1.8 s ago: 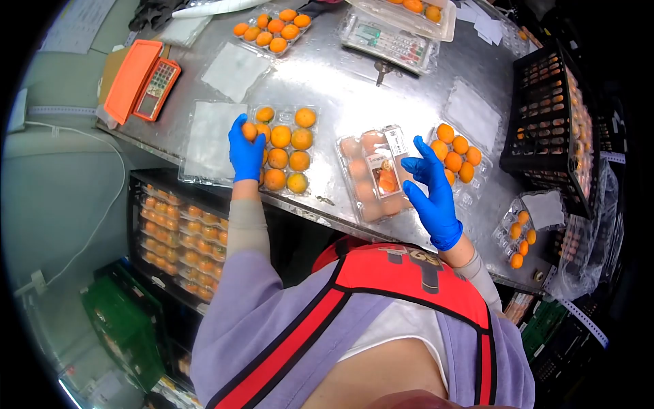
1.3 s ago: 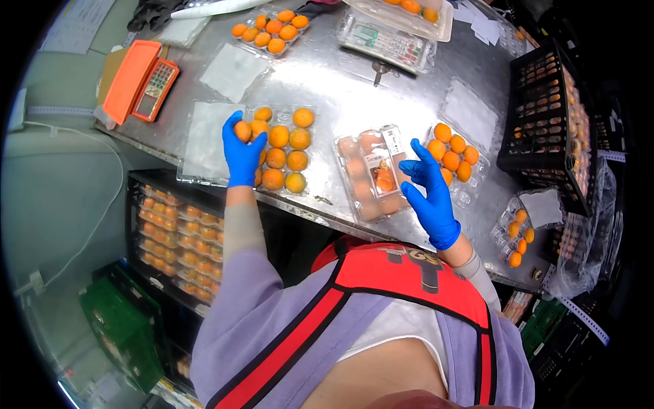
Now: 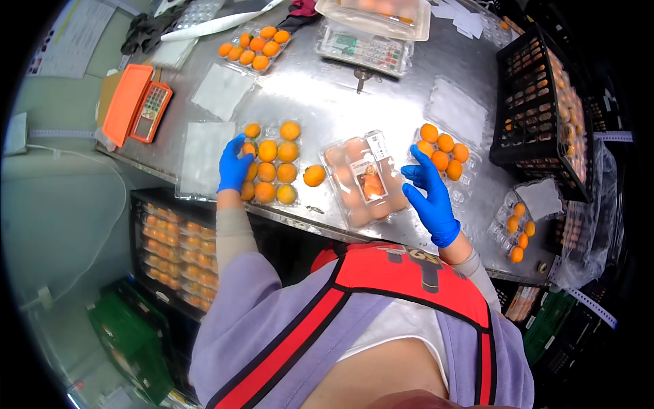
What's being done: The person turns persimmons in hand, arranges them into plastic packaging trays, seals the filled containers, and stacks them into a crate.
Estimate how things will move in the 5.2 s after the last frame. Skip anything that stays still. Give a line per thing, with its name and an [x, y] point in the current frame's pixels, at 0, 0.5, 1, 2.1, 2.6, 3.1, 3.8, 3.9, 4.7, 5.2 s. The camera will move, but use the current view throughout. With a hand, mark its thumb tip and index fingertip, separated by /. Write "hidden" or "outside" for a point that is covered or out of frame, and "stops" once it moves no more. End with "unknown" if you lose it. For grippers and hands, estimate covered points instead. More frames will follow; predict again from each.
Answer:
orange persimmon: [265, 192] [265, 192] [265, 192] [265, 192] [265, 192] [266, 191] [251, 179] [251, 179] [263, 192] [264, 190]
left hand: [252, 155]/[242, 137] [249, 149]/[245, 132] [299, 134]/[294, 115] [291, 188]/[288, 173] [267, 201]/[250, 183] [271, 200]/[255, 180] [246, 192]/[241, 164] [247, 193]/[240, 163] [273, 198]/[252, 183] [227, 192]/[216, 184]
right hand: [406, 190]/[415, 152] [452, 172]/[466, 151] [452, 175]/[466, 158] [431, 184]/[441, 161] stops

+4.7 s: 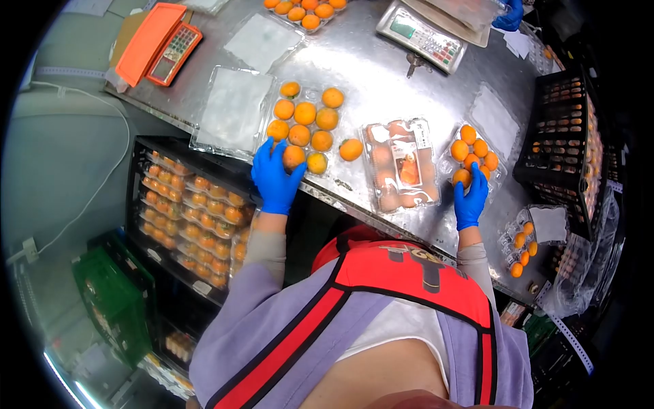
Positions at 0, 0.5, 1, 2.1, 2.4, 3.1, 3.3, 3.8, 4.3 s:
yellow-orange persimmon: [284, 109] [284, 109] [284, 109] [285, 104] [287, 104] [445, 127] [498, 167] [515, 152] [515, 153]
left hand: [302, 165]/[284, 144] [251, 149]/[240, 139] [277, 130]/[264, 114] [285, 114]/[276, 100] [294, 109]/[279, 103] [414, 114]/[433, 113] [459, 148]/[476, 155] [476, 169]/[481, 126] [476, 158]/[482, 138]
right hand: [461, 183]/[475, 163] [462, 183]/[475, 164] [461, 184]/[474, 166] [461, 186]/[474, 168] [460, 186]/[475, 168] [474, 174]/[497, 135] [460, 182]/[483, 132] [473, 164]/[505, 133] [469, 164]/[494, 141]

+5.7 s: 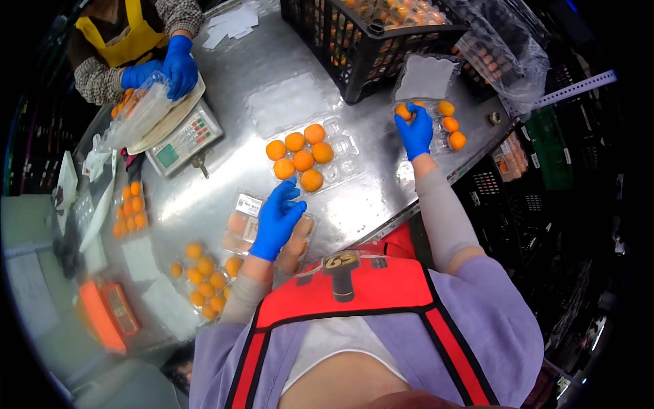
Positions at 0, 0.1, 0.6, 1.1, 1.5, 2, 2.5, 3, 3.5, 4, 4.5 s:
yellow-orange persimmon: [404, 111] [398, 110] [389, 112] [385, 116] stops
orange persimmon: [284, 168] [284, 168] [284, 168] [284, 168] [279, 164] [281, 171] [279, 175] [282, 178] [279, 178] stops
left hand: [303, 206]/[291, 181] [301, 209]/[291, 185] [278, 200]/[264, 181] [290, 179]/[277, 154] [291, 184]/[267, 147] [295, 204]/[263, 149] [279, 185]/[268, 155] [249, 171]/[266, 157] [275, 194]/[262, 151] [282, 205]/[241, 152] [281, 197]/[260, 151]
right hand: [398, 117]/[409, 108] [398, 112]/[406, 106] [401, 111]/[406, 108] [397, 121]/[401, 112] [319, 159]/[309, 136] [286, 189]/[280, 135] [283, 198]/[276, 154] [285, 194]/[276, 160] [285, 197]/[281, 144] [285, 197]/[286, 132] [284, 195]/[282, 144]

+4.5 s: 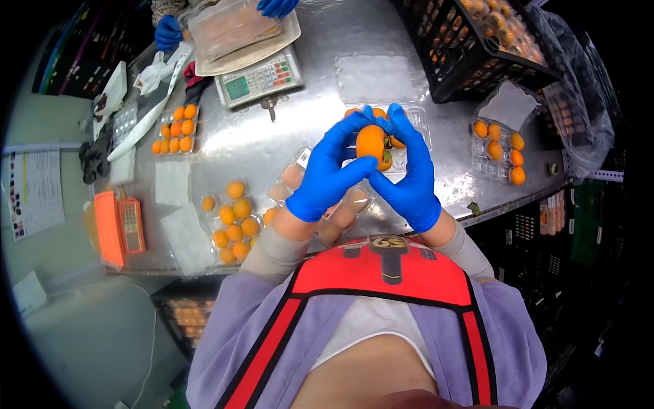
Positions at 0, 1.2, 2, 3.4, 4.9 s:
orange persimmon: [372, 146] [365, 153] [365, 150] [371, 154] [511, 154]
left hand: [372, 165]/[363, 112] [358, 154]/[361, 125] [364, 159]/[366, 133] [375, 176]/[370, 132] [362, 155]/[363, 128]
right hand: [373, 164]/[395, 114] [363, 170]/[380, 127] [367, 169]/[384, 114] [388, 148]/[372, 124] [501, 154]/[517, 153]

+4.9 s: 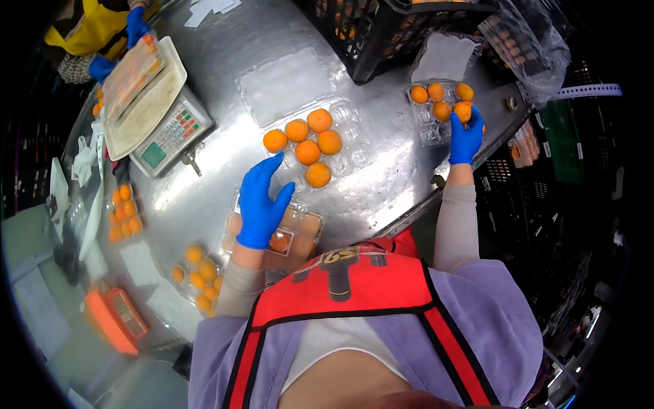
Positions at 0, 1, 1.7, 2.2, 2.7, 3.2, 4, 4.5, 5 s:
orange persimmon: [318, 175] [318, 175] [304, 179] [268, 194] [270, 179] [270, 187] [263, 189] [264, 183] [275, 177]
left hand: [291, 185]/[281, 157] [315, 190]/[309, 158] [312, 193]/[290, 165] [283, 209]/[254, 181] [270, 198]/[247, 162] [270, 194]/[263, 151] [290, 206]/[247, 157] [283, 199]/[264, 150] [287, 189]/[273, 150]
right hand: [450, 114]/[468, 106] [414, 121]/[432, 105] [321, 162]/[317, 139] [285, 175]/[262, 184] [279, 198]/[272, 144] [285, 200]/[275, 153] [289, 194]/[278, 139] [284, 196]/[286, 137] [293, 190]/[287, 155]

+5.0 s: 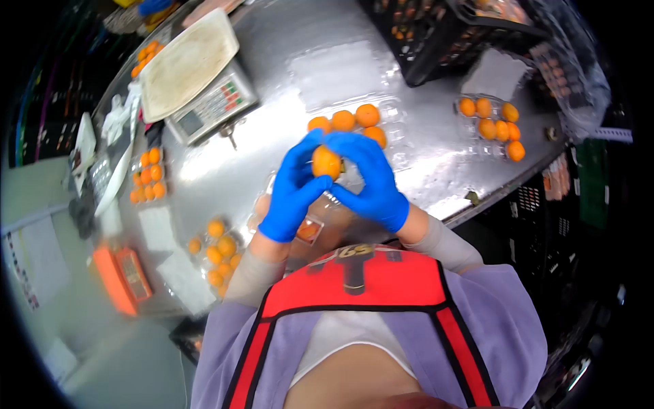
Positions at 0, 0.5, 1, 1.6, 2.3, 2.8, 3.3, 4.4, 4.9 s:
orange persimmon: [327, 163] [449, 131] [490, 148] stops
orange persimmon: [319, 127] [319, 127] [319, 127] [319, 127] [326, 126] [338, 141] [332, 144] [324, 149] [325, 147]
left hand: [331, 178]/[321, 136] [332, 179]/[317, 135] [329, 176]/[311, 141] [315, 150]/[303, 120] [331, 143]/[318, 107] [341, 166]/[322, 113] [310, 152]/[328, 123] [321, 166]/[310, 117] [329, 163]/[312, 115]
right hand: [337, 180]/[338, 144] [438, 143]/[457, 122] [481, 152]/[498, 150] [485, 148]/[501, 140] [407, 145]/[410, 119] [341, 158]/[346, 106] [333, 161]/[345, 111] [330, 174]/[354, 102] [327, 169]/[344, 111]

